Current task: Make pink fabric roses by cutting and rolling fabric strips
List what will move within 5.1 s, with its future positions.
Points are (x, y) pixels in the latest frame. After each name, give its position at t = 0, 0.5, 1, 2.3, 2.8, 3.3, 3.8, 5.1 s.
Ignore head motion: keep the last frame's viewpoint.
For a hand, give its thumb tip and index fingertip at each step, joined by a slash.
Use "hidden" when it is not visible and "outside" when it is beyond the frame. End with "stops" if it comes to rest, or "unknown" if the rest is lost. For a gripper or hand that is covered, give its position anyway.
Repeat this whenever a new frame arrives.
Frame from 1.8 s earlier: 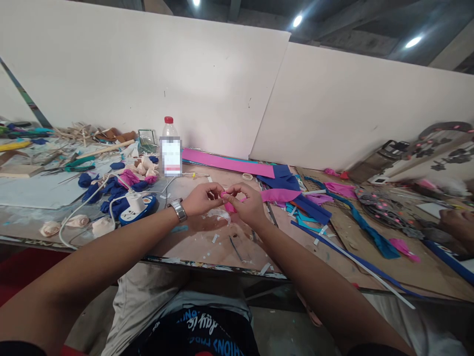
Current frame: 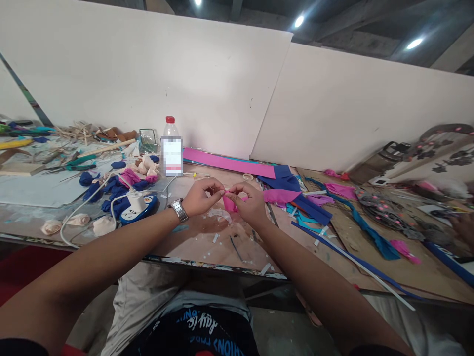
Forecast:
pink fabric strip: (230, 204) (231, 205) (230, 207) (231, 203) (232, 204) (231, 204) (230, 204) (222, 196)
left hand: (226, 191)/(224, 193) (227, 188)/(223, 194) (227, 199)/(221, 198) (227, 193)/(224, 195) (226, 199)/(225, 197) (225, 204)/(226, 203) (225, 204)/(226, 205) (225, 198)/(224, 199)

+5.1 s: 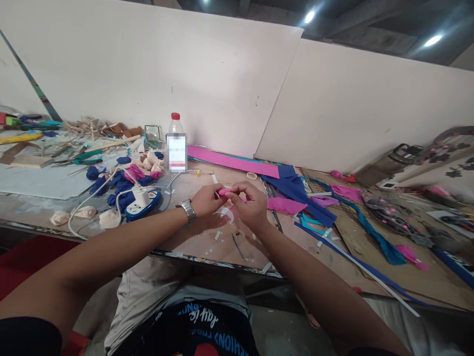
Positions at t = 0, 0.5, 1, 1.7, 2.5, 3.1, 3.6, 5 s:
pink fabric strip: (226, 194) (224, 200) (235, 201) (237, 196) (241, 197) (242, 199) (239, 207) (233, 210)
left hand: (229, 196)/(227, 197) (231, 205)/(233, 195) (229, 198)/(234, 205) (233, 195)/(231, 191) (236, 206)/(239, 207) (235, 213)/(240, 215) (235, 197)/(236, 199) (233, 192)/(228, 192)
right hand: (227, 192)/(230, 194) (219, 213)/(220, 210) (240, 190)/(242, 191) (241, 187)/(243, 187) (247, 180)/(249, 181) (248, 177)/(248, 178) (234, 187)/(235, 188) (232, 192)/(231, 191)

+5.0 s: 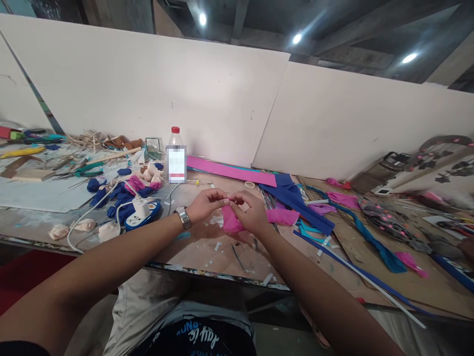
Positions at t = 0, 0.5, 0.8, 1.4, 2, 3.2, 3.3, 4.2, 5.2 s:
left hand: (231, 202)/(227, 202) (230, 200)/(227, 198) (230, 199)/(230, 198) (229, 199)/(228, 201) (229, 199)/(230, 201) (228, 196)/(228, 191) (228, 197)/(228, 192) (229, 197)/(229, 198) (231, 197)/(228, 201)

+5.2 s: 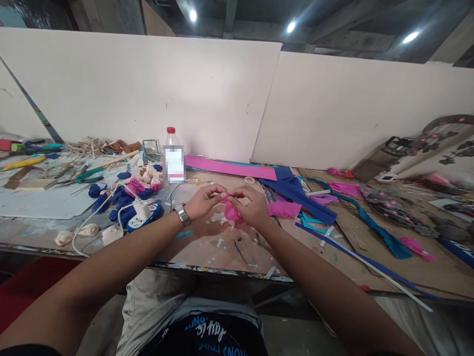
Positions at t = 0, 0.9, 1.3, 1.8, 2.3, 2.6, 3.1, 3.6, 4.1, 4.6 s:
pink fabric strip: (232, 212) (232, 213) (232, 212) (232, 211) (232, 210) (232, 210) (232, 211) (231, 210) (233, 202) (232, 202)

